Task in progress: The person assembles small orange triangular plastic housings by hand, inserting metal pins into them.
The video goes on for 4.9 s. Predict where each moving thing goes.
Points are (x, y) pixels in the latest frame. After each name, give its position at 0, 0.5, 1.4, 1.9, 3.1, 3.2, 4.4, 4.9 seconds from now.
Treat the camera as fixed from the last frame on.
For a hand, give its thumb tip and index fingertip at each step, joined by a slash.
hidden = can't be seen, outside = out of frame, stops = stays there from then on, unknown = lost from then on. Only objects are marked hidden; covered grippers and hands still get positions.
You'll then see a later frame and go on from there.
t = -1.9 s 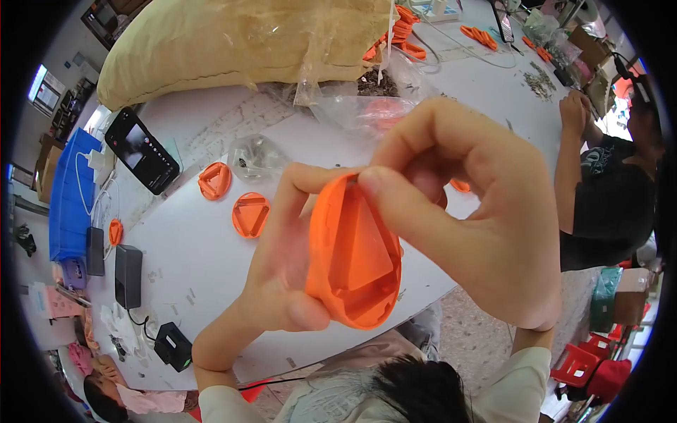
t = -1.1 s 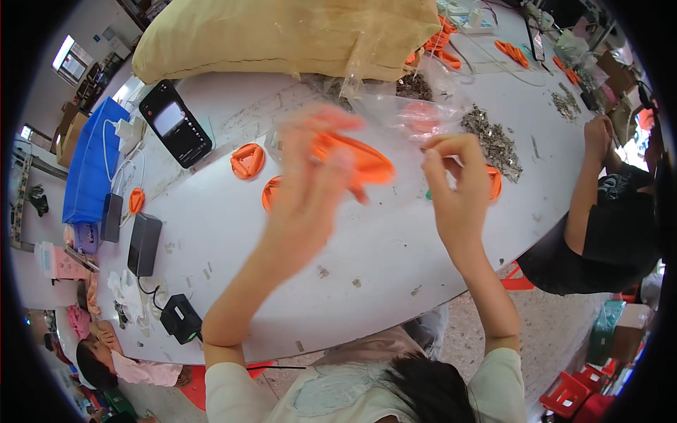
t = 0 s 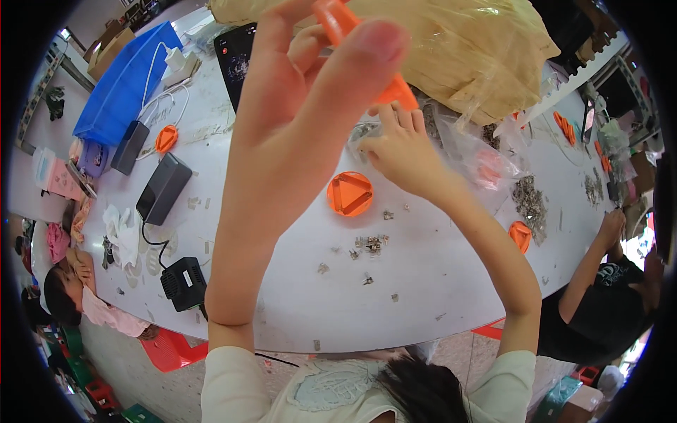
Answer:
round orange plastic housing: (368, 58) (408, 68) (332, 63) (318, 67) (455, 206) (454, 205) (474, 261) (476, 265)
small metal contact plate: hidden hidden hidden hidden hidden hidden (487, 243) (487, 257)
left hand: (271, 38)/(295, 18) (263, 100)/(287, 68) (288, 9)/outside (296, 31)/(312, 8) (458, 214)/(460, 212) (457, 216)/(460, 213) (477, 247)/(478, 250) (479, 256)/(476, 255)
right hand: (375, 154)/(369, 146) (379, 138)/(379, 136) (359, 142)/(367, 137) (360, 146)/(362, 135) (474, 225)/(465, 223) (475, 225)/(465, 223) (485, 251)/(506, 241) (493, 259)/(509, 249)

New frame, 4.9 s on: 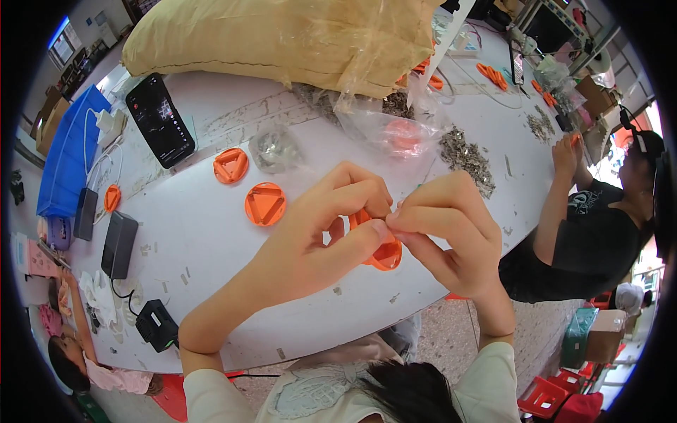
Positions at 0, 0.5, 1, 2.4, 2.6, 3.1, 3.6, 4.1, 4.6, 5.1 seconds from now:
round orange plastic housing: (378, 241) (374, 274) (375, 253) (374, 220) (372, 215) (388, 214) (395, 218) (384, 217) (392, 225) (391, 229)
small metal contact plate: (387, 230) (388, 246) (408, 216) (434, 251) (416, 262) (438, 244) (438, 227) (449, 247) (454, 242) (448, 247)
left hand: (377, 231)/(376, 231) (377, 241)/(371, 253) (343, 175)/(407, 210) (318, 151)/(412, 185) (274, 156)/(419, 189) (341, 165)/(408, 162) (362, 207)/(415, 165) (354, 210)/(413, 159) (368, 239)/(418, 160) (352, 178)/(415, 165)
right hand: (397, 229)/(401, 215) (411, 240)/(408, 224) (422, 224)/(428, 206) (425, 255)/(441, 241) (415, 265)/(431, 252) (432, 247)/(450, 235) (438, 231)/(453, 221) (441, 251)/(460, 237) (446, 247)/(464, 234) (440, 251)/(459, 237)

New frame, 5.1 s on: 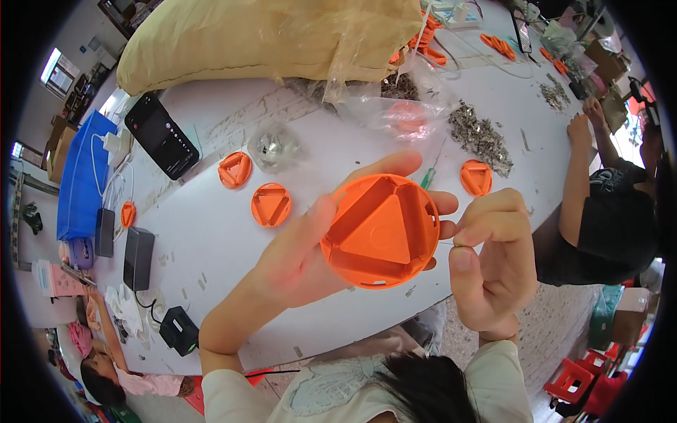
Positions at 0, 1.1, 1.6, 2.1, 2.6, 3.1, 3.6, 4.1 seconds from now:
round orange plastic housing: (380, 231) (392, 240) (386, 236) (384, 229) (379, 239) (379, 240) (383, 243) hidden
small metal contact plate: (451, 244) (413, 192) (403, 193) (396, 182) (399, 186) (396, 185) (395, 187) (399, 190)
left hand: (320, 182)/(409, 153) (357, 206)/(412, 185) (360, 206)/(403, 181) (356, 199)/(392, 183) (339, 204)/(402, 176) (335, 206)/(403, 175) (340, 211)/(394, 181) unknown
right hand: (443, 248)/(462, 234) (428, 207)/(434, 202) (422, 207)/(426, 200) (415, 192)/(421, 190) (416, 194)/(419, 186) (414, 191)/(417, 187) (418, 196)/(423, 188) (426, 196)/(430, 194)

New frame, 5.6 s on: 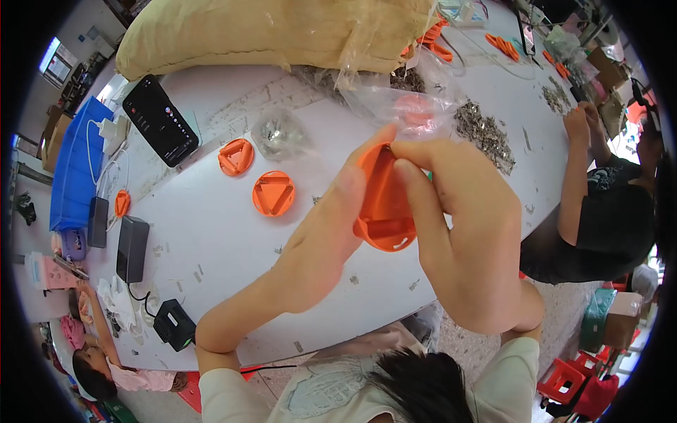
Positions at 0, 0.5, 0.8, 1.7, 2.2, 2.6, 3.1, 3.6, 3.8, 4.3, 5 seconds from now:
round orange plastic housing: (385, 199) (381, 203) (383, 210) (386, 217) (382, 210) (384, 213) (389, 225) (378, 212) (376, 210) (228, 130) (239, 121)
small metal contact plate: (387, 149) (386, 153) (387, 157) (393, 157) (396, 157) (396, 158) (395, 159) (395, 160) (395, 162) hidden hidden
left hand: (353, 166)/(389, 134) (315, 153)/(387, 133) (315, 155)/(380, 138) (325, 163)/(389, 147) (317, 155)/(391, 145) (357, 184)/(388, 168) (343, 170)/(384, 190) (337, 167)/(395, 178) (330, 160)/(398, 182) (169, 104)/(250, 82) (182, 95)/(258, 77)
right hand: (420, 169)/(411, 156) (440, 171)/(424, 139) (427, 185)/(412, 158) (426, 201)/(412, 161) (427, 182)/(419, 158) (421, 192)/(416, 162) (420, 199)/(417, 171) (424, 182)/(420, 160) (440, 189)/(475, 151) (457, 98)/(447, 91) (415, 80)/(410, 74)

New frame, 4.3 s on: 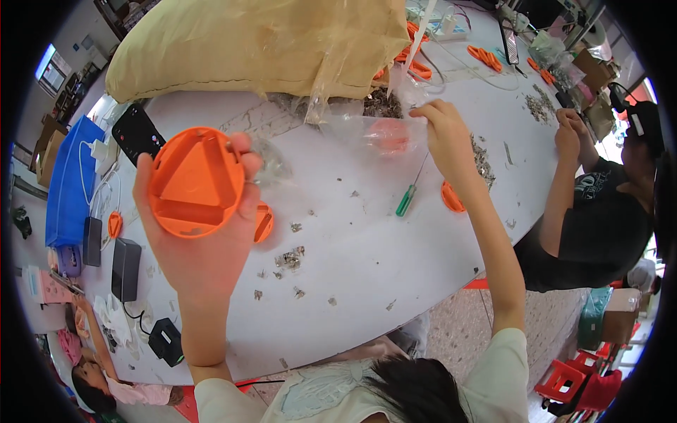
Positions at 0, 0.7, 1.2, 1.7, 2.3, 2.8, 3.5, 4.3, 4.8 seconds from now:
round orange plastic housing: (197, 183) (205, 175) (314, 203) (304, 227) (313, 259) (315, 267) (319, 256) (320, 242) (270, 222)
small metal spring contact: hidden hidden hidden hidden (416, 203) (414, 222) hidden hidden hidden
left hand: (144, 159)/(212, 137) (154, 153)/(219, 130) (269, 159)/(338, 171) (259, 173)/(345, 192) (244, 181)/(359, 235) (243, 192)/(337, 251) (254, 190)/(358, 239) (264, 185)/(345, 212) (296, 236)/(262, 165)
right hand: (430, 119)/(420, 113) (392, 100)/(387, 93) (400, 98)/(407, 99) (418, 134)/(406, 136) (422, 213)/(398, 195) (417, 238)/(411, 212) (416, 197)/(405, 199) (409, 222)/(403, 205) (378, 228)/(374, 216)

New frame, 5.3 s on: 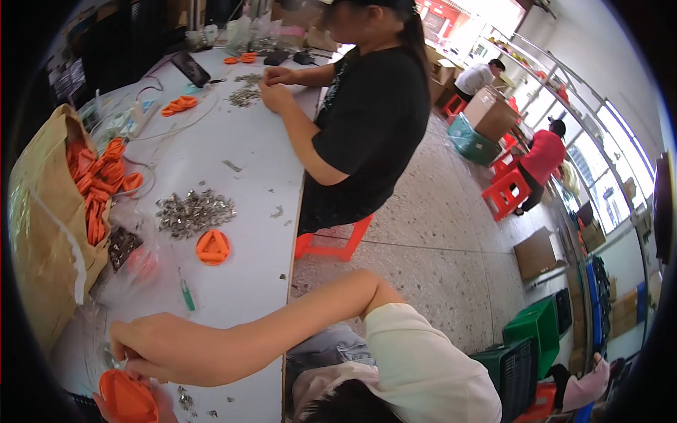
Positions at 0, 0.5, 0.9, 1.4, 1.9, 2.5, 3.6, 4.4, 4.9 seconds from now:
round orange plastic housing: (129, 400) (145, 392) (140, 398) (136, 399) (137, 397) (132, 387) (131, 389) (131, 368) (137, 360)
small metal contact plate: hidden hidden (122, 372) (119, 371) (120, 370) (113, 359) (113, 363) hidden hidden
small metal spring contact: hidden hidden (142, 355) (145, 355) (143, 364) (147, 390) (160, 389) (161, 369) (162, 358)
left hand: (129, 390)/(112, 368) (108, 397)/(122, 361) (108, 387)/(138, 383) (104, 391)/(134, 376) (103, 391)/(140, 376) (97, 384)/(127, 354) (99, 384)/(123, 361) (100, 363)/(125, 349) (108, 357)/(135, 342)
right hand: (136, 367)/(132, 352) (150, 358)/(132, 346) (153, 360)/(135, 350) (159, 357)/(137, 351) (155, 363)/(133, 357) (178, 376)/(147, 369) (174, 386)/(152, 380) (169, 365)/(152, 366) (174, 362)/(157, 361)

